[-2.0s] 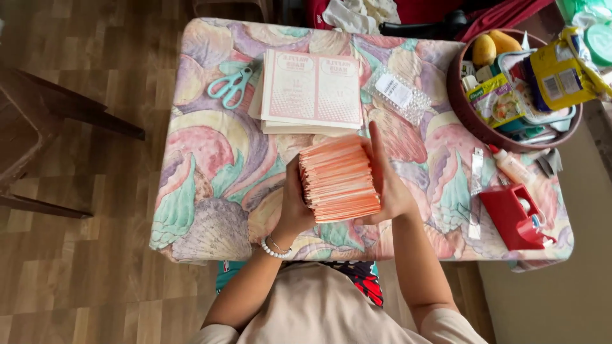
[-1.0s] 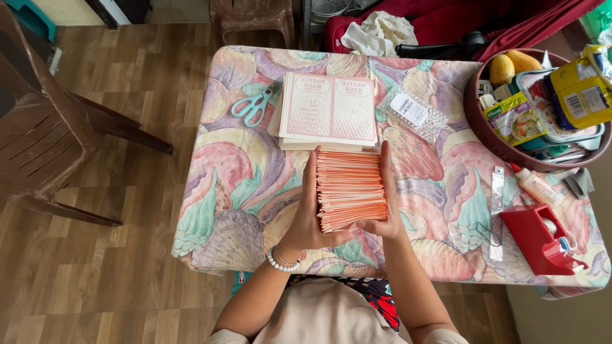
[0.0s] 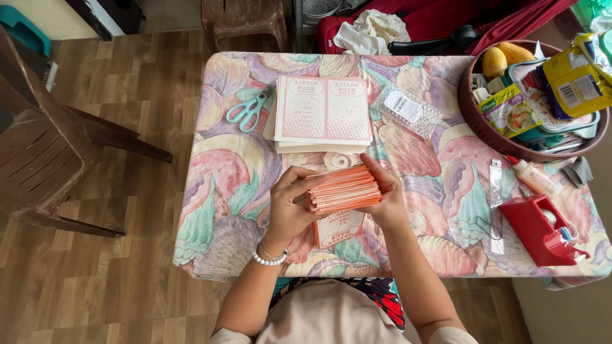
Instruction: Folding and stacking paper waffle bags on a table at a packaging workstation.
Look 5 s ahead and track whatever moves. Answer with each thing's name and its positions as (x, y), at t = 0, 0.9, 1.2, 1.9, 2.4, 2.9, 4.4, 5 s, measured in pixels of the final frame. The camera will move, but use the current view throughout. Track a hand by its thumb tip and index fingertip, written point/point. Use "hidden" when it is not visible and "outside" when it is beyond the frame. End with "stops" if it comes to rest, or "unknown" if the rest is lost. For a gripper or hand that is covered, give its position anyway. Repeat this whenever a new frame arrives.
stack of folded orange waffle bags: (343, 191) (343, 193) (345, 190) (346, 193) (346, 188) (324, 198) (439, 83) (441, 83)
left hand: (337, 211)/(325, 176) (335, 211)/(331, 169) (332, 208)/(338, 176) (328, 258)/(289, 158) (341, 222)/(321, 173) (323, 209)/(307, 189) (300, 210)/(294, 191) (298, 213)/(293, 193)
right hand: (351, 208)/(367, 156) (345, 232)/(377, 152) (341, 223)/(382, 152) (344, 213)/(367, 164) (342, 209)/(366, 163) (343, 220)/(356, 164) (440, 89)/(449, 88) (407, 97)/(459, 77)

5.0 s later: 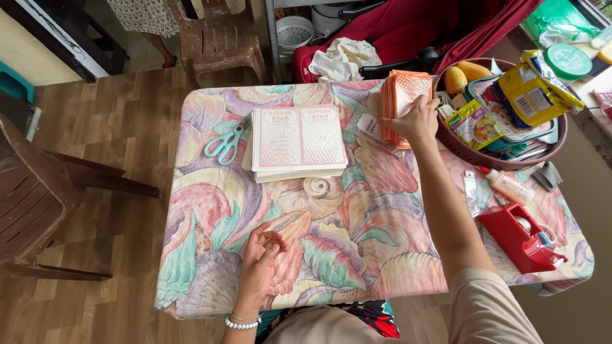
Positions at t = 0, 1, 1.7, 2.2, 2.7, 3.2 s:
left hand: (278, 244)/(272, 224) (278, 246)/(277, 229) (276, 246)/(277, 230) (277, 242)/(278, 232) (269, 224)/(262, 212) (289, 183)/(285, 174)
right hand: (376, 121)/(423, 98) (387, 106)/(422, 96) (401, 132)/(427, 129) (297, 177)/(293, 150) (296, 165)/(297, 165) (301, 150)/(298, 146)

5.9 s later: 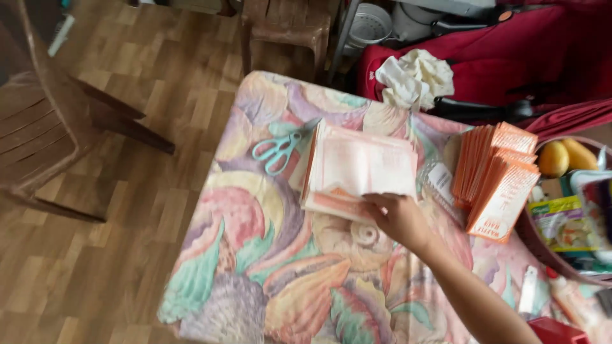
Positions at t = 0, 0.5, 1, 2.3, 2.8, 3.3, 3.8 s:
bunch of unfolded white waffle bag sheets: (363, 168) (376, 167) (377, 142) (367, 125) (394, 193) (381, 192) (384, 199)
right hand: (368, 207)/(362, 202) (383, 200)/(380, 196) (379, 161)/(378, 158) (384, 155)/(390, 151) (405, 223)/(440, 206) (388, 207)/(406, 196) (393, 209)/(416, 198)

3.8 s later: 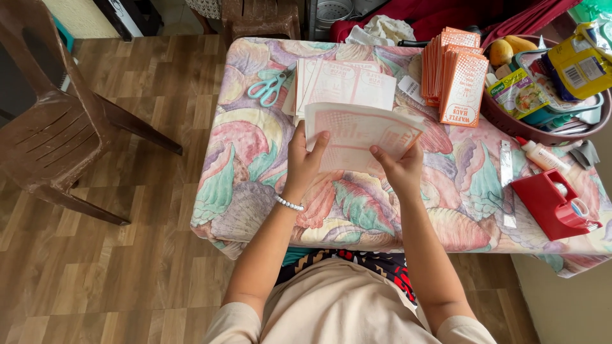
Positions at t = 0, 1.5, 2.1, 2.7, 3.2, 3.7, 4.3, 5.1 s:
bunch of unfolded white waffle bag sheets: (360, 138) (360, 142) (349, 157) (350, 146) (351, 151) (349, 153) (344, 155) (356, 189)
left hand: (327, 128)/(323, 124) (319, 134)/(324, 122) (350, 135)/(352, 131) (303, 142)/(306, 143) (305, 143)/(310, 146) (302, 144)/(309, 144) (303, 145)/(310, 145) (313, 153)/(317, 150)
right hand: (371, 148)/(388, 133) (381, 155)/(386, 139) (360, 145)/(400, 94) (380, 148)/(397, 128) (381, 154)/(399, 133) (379, 158)/(398, 137) (359, 136)/(362, 128) (357, 151)/(355, 148)

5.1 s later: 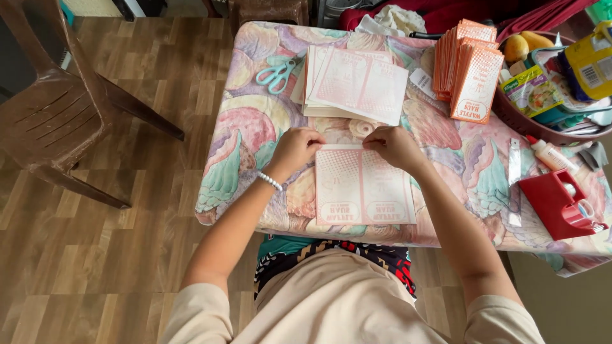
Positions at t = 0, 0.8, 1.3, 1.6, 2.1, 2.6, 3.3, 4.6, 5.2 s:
left hand: (321, 147)/(325, 144) (322, 151)/(328, 155) (324, 153)/(321, 159) (324, 151)/(323, 156) (323, 151)/(322, 156) (308, 148)/(309, 151) (333, 165)/(343, 151) (347, 165)/(358, 154) (352, 160)/(364, 155)
right hand: (367, 147)/(365, 143) (370, 152)/(364, 156) (366, 156)/(353, 153) (365, 155)/(350, 150) (363, 156)/(341, 150) (365, 156)/(341, 148) (364, 156)/(361, 154) (385, 154)/(385, 156) (383, 153)/(389, 157)

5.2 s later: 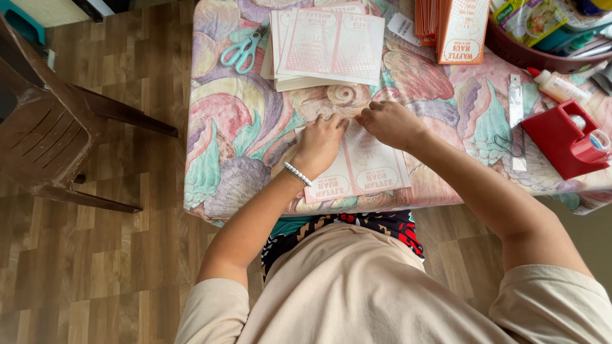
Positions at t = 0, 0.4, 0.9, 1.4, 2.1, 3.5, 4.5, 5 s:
bunch of unfolded white waffle bag sheets: (351, 159) (351, 160) (352, 162) (352, 159) (350, 162) (357, 172) (339, 170) (342, 172)
left hand: (334, 134)/(346, 126) (337, 140)/(357, 121) (347, 132)/(354, 128) (349, 133)/(360, 126) (357, 127)/(360, 121) (312, 152)/(326, 158) (292, 135)/(291, 123) (293, 132)/(297, 122)
right hand: (365, 121)/(372, 124) (375, 119)/(379, 122) (381, 119)/(384, 124) (385, 120)/(381, 122) (429, 140)/(427, 113) (342, 132)/(354, 93) (299, 133)/(296, 122) (315, 127)/(310, 123)

